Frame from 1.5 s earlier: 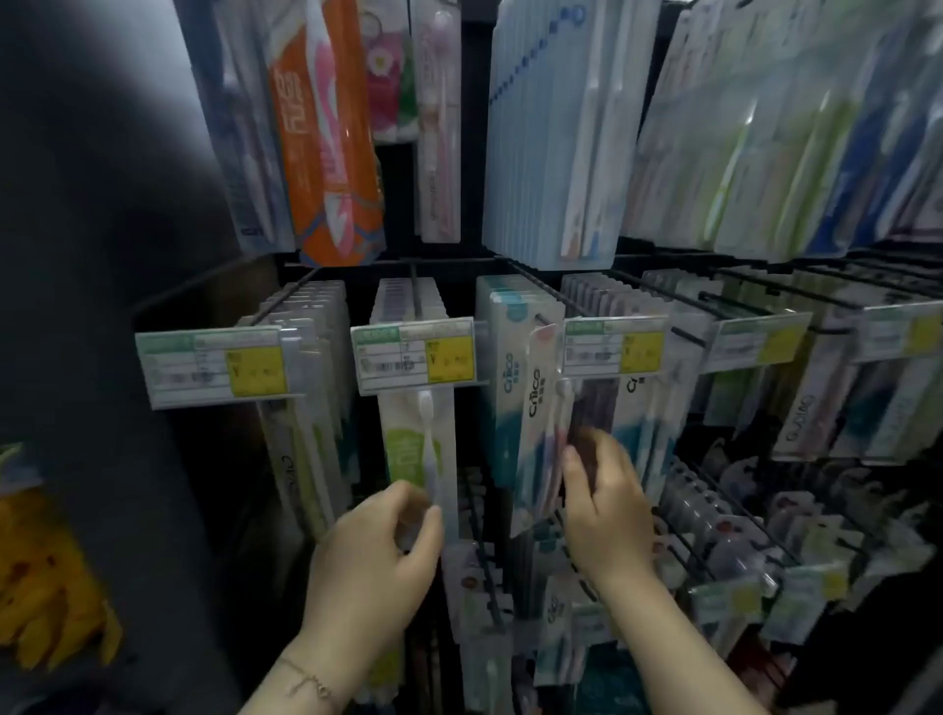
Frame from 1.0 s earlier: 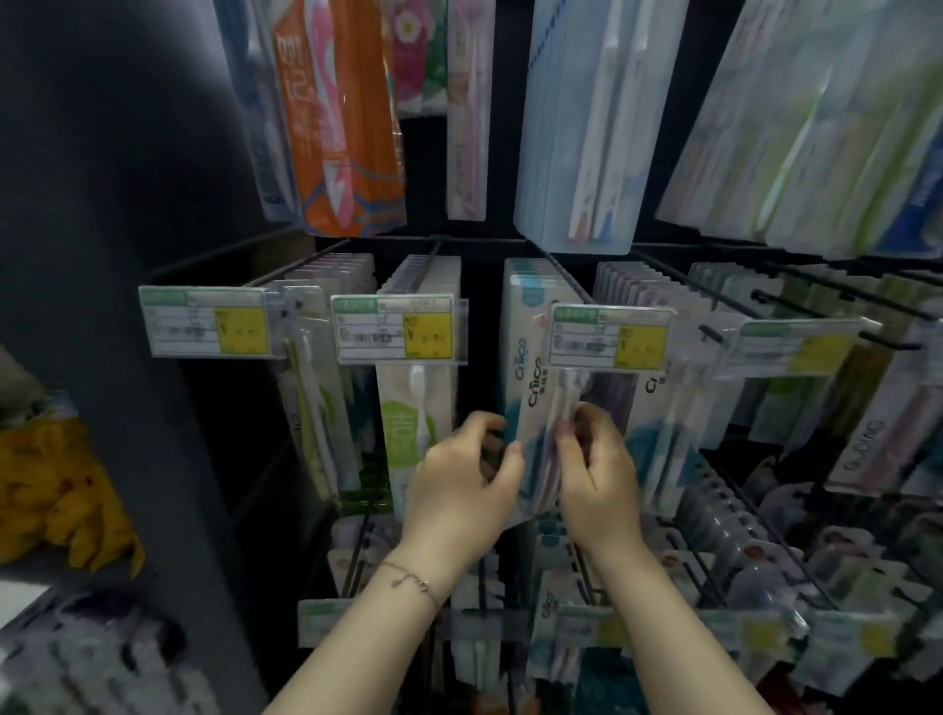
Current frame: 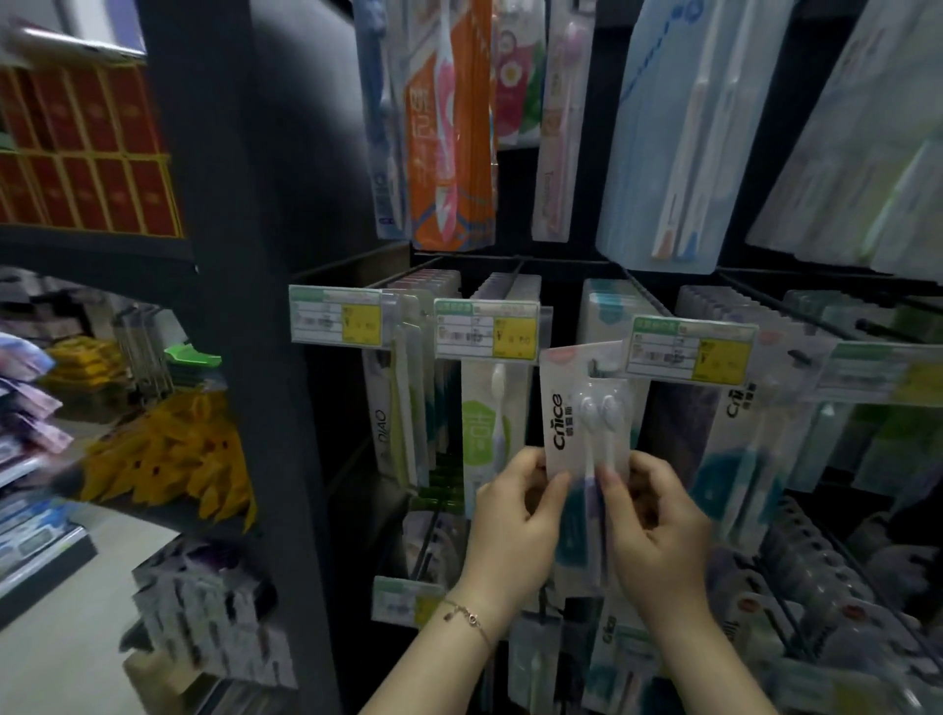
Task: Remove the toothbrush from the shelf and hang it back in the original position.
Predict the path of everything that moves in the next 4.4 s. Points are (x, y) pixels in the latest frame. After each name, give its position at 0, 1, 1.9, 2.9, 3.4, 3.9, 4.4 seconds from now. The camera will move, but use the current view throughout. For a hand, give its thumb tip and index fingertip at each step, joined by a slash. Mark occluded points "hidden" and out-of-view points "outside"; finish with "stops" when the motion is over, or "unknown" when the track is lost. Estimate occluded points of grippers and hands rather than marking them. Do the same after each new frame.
Crico twin toothbrush pack: (588, 469) (360, 479) (370, 431) (362, 425) (364, 424) (382, 419) (365, 406)
GUDIAO green toothbrush pack: (395, 401) hidden hidden hidden hidden (453, 462) (459, 477)
left hand: (566, 468)/(574, 455) (374, 468)/(386, 456) (365, 412)/(381, 412) (360, 412)/(373, 406) (361, 404)/(371, 400) (379, 404)/(382, 401) (395, 451)/(359, 397)
right hand: (606, 469)/(602, 466) (401, 459)/(408, 467) (435, 404)/(434, 383) (418, 380)/(406, 378) (425, 407)/(414, 415) (458, 451)/(455, 469) (474, 480)/(468, 495)

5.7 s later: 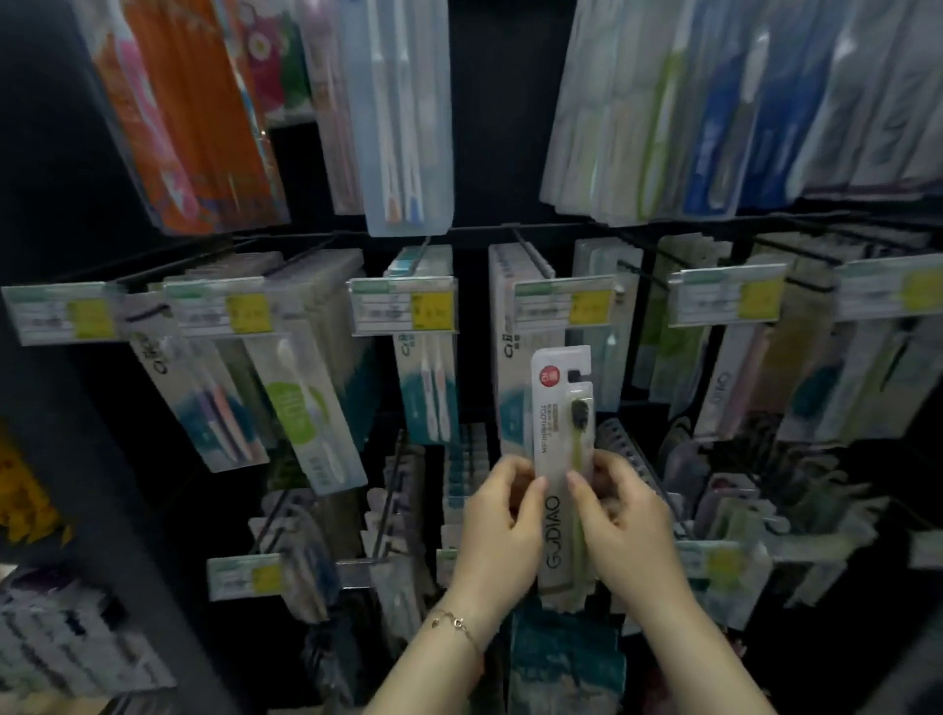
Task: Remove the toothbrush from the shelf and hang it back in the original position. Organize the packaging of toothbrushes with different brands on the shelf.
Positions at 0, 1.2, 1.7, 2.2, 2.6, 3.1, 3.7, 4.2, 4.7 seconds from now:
GUDIAO green toothbrush pack: (564, 475) (772, 435) outside outside outside outside outside outside hidden
white and mint toothbrush pack: hidden (927, 349) (927, 349) hidden hidden hidden hidden outside outside
left hand: (545, 472)/(551, 482) (756, 446)/(762, 445) (921, 419)/(917, 415) outside (928, 348)/(923, 331) (922, 347)/(925, 330) (931, 337)/(940, 345) (908, 360)/(910, 372) (916, 401)/(920, 412)
right hand: (568, 471)/(568, 454) (769, 436)/(772, 424) outside outside outside outside outside outside outside

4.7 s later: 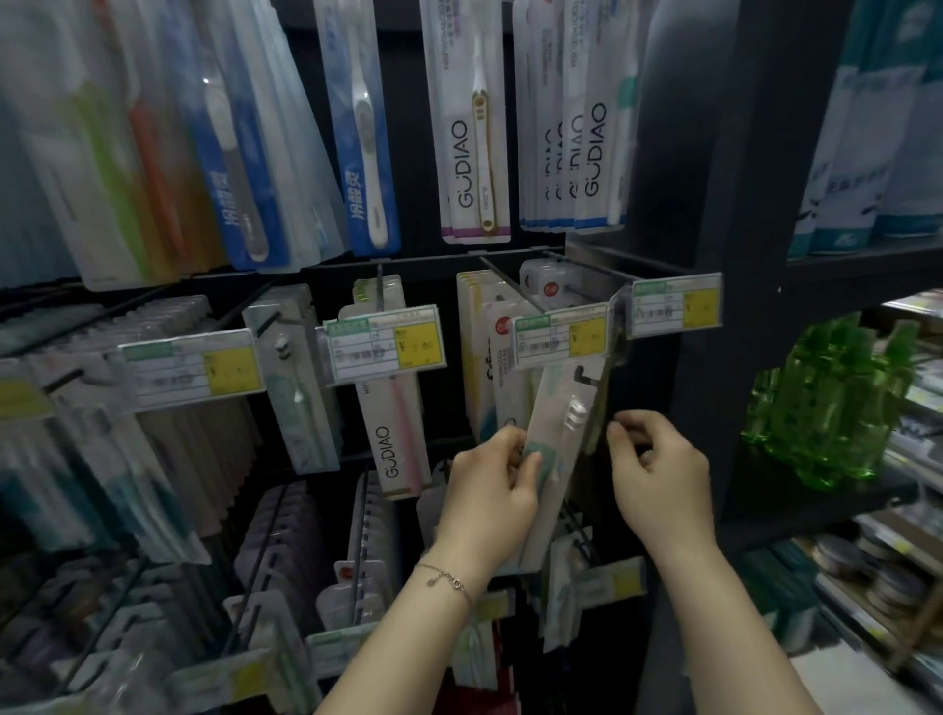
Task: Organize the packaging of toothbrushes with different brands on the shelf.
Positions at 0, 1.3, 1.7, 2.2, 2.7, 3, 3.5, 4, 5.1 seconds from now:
white and mint toothbrush pack: (548, 460) (415, 543) (313, 512) (296, 465) (274, 426) stops
GUDIAO pink toothbrush pack: (389, 405) (389, 405) (389, 405) (389, 405) (389, 405) (389, 405) (395, 407) (392, 416) (414, 410)
left hand: (538, 446)/(538, 458) (397, 518)/(406, 526) (293, 487)/(304, 495) (267, 422)/(280, 423) (249, 436)/(228, 426) (352, 416)/(341, 394) (372, 408)/(382, 412) (377, 404)/(382, 412) (388, 389)/(388, 406)
right hand: (614, 420)/(608, 412) (433, 494)/(423, 507) (317, 449)/(316, 448) (313, 398)/(302, 417) (363, 414)/(352, 424) (425, 402)/(426, 378) (424, 411)/(400, 421) (425, 407)/(411, 434) (435, 379)/(422, 387)

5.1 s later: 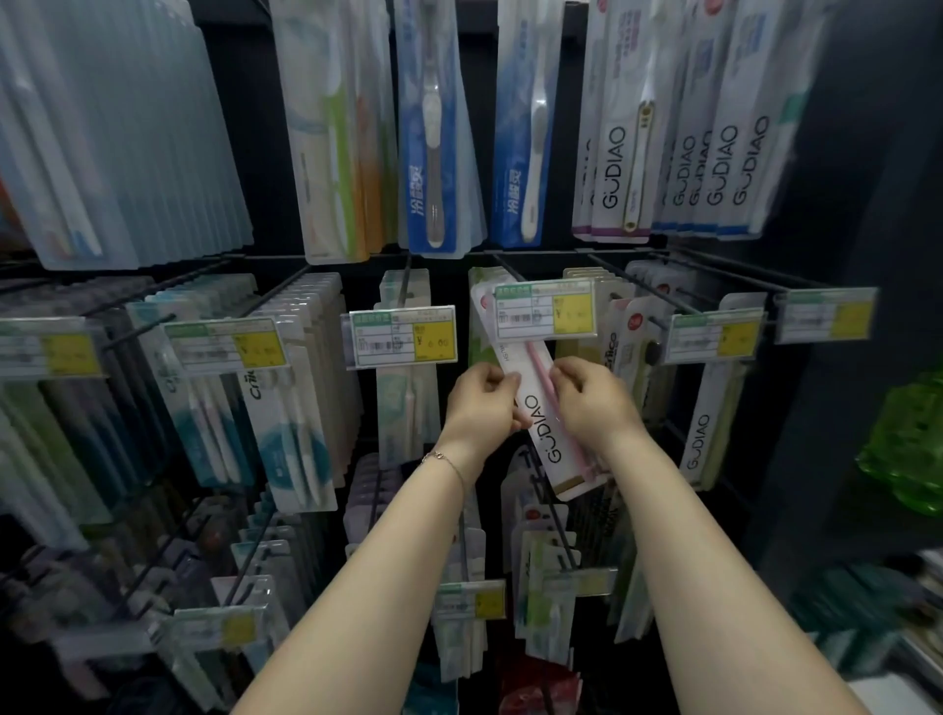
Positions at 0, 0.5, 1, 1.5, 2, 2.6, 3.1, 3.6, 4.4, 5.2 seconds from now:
GUDIAO pink toothbrush pack: (538, 392) (555, 387) (539, 393) (532, 393) (536, 388) (535, 370) (528, 371) (529, 373) (517, 366) (525, 457)
left hand: (512, 371)/(513, 386) (529, 364)/(529, 377) (520, 381)/(518, 388) (520, 376)/(518, 381) (527, 374)/(522, 383) (522, 348)/(532, 342) (536, 361)/(536, 346) (520, 369)/(527, 369) (514, 359)/(514, 355) (520, 441)/(520, 431)
right hand: (557, 366)/(541, 372) (568, 358)/(548, 362) (558, 368)/(551, 381) (558, 366)/(549, 386) (560, 361)/(547, 379) (566, 342)/(555, 337) (559, 374)/(545, 363) (562, 354)/(550, 351) (554, 346)/(540, 347) (560, 429)/(546, 446)

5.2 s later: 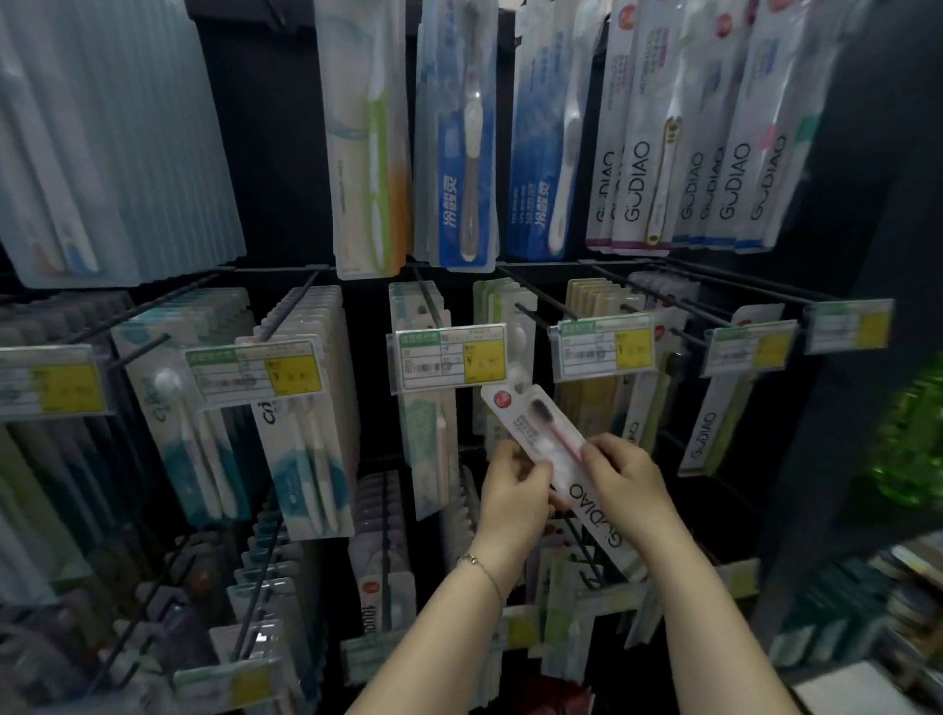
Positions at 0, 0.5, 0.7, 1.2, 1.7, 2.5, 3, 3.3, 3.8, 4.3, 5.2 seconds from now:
GUDIAO pink toothbrush pack: (567, 476) (655, 501) (704, 494) (784, 436) (767, 406) (730, 394) (768, 378) stops
GUDIAO green toothbrush pack: (650, 391) (650, 391) (650, 391) (650, 391) (650, 391) (650, 391) (650, 391) (668, 396) (671, 404) (683, 408) (690, 402)
left hand: (545, 458)/(546, 447) (644, 510)/(642, 513) (687, 501)/(690, 498) (753, 446)/(765, 439) (733, 426)/(746, 403) (699, 426)/(685, 393) (641, 396)/(639, 395) (641, 395)/(646, 398) (646, 395)/(647, 403) (666, 391)/(662, 403) (674, 388)/(666, 396)
right hand: (585, 443)/(573, 461) (675, 482)/(656, 493) (719, 477)/(695, 485) (787, 431)/(779, 431) (774, 415)/(758, 416) (746, 412)/(747, 400) (666, 404)/(662, 381) (660, 412)/(662, 389) (673, 413)/(681, 389) (684, 411)/(674, 383) (695, 396)/(680, 364)

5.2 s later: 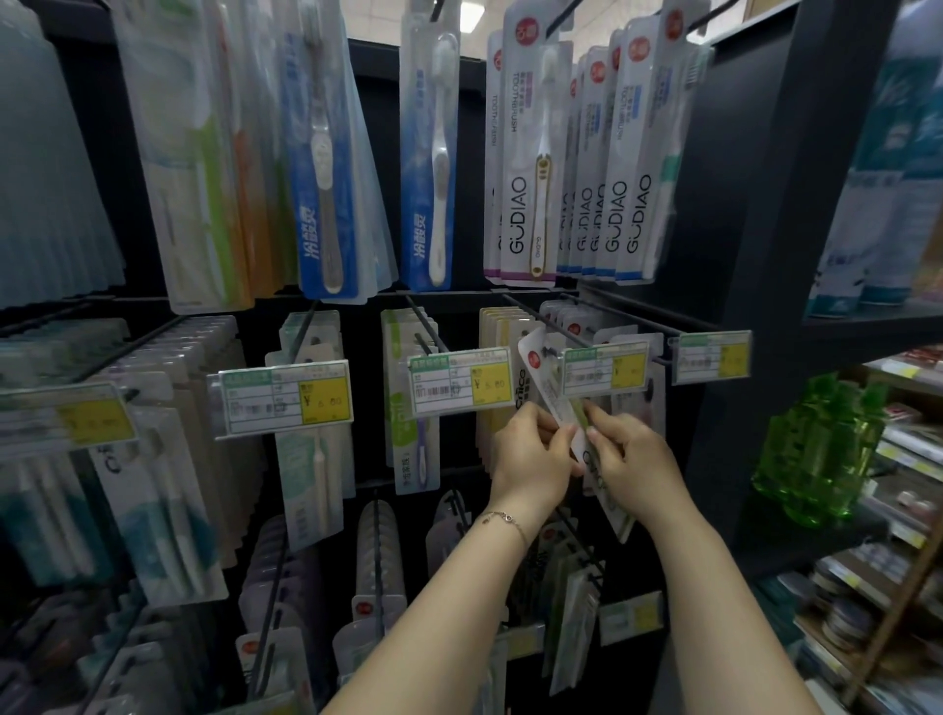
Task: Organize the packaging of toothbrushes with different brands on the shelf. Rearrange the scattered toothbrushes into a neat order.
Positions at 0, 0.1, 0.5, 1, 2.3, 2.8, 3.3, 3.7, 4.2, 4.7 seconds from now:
GUDIAO green toothbrush pack: (578, 433) (577, 434) (564, 445) (629, 485) (636, 444) (626, 427) stops
Crico twin toothbrush pack: (534, 416) (534, 416) (534, 416) (534, 416) (534, 416) (534, 416) (531, 420) (541, 415) (536, 416) (523, 435)
left hand: (568, 419)/(561, 427) (568, 421)/(561, 426) (548, 438)/(552, 436) (613, 485)/(618, 482) (621, 456)/(624, 443) (538, 465)/(537, 459) (512, 449)/(508, 437) (529, 422)/(528, 421) (516, 414)/(525, 419) (496, 428)/(505, 441)
right hand: (593, 426)/(580, 394) (593, 427)/(583, 395) (583, 440)/(576, 410) (640, 484)/(638, 462) (658, 454)/(666, 440) (580, 472)/(577, 464) (547, 439)/(566, 417) (543, 428)/(558, 418) (543, 423)/(552, 418) (528, 434)/(536, 425)

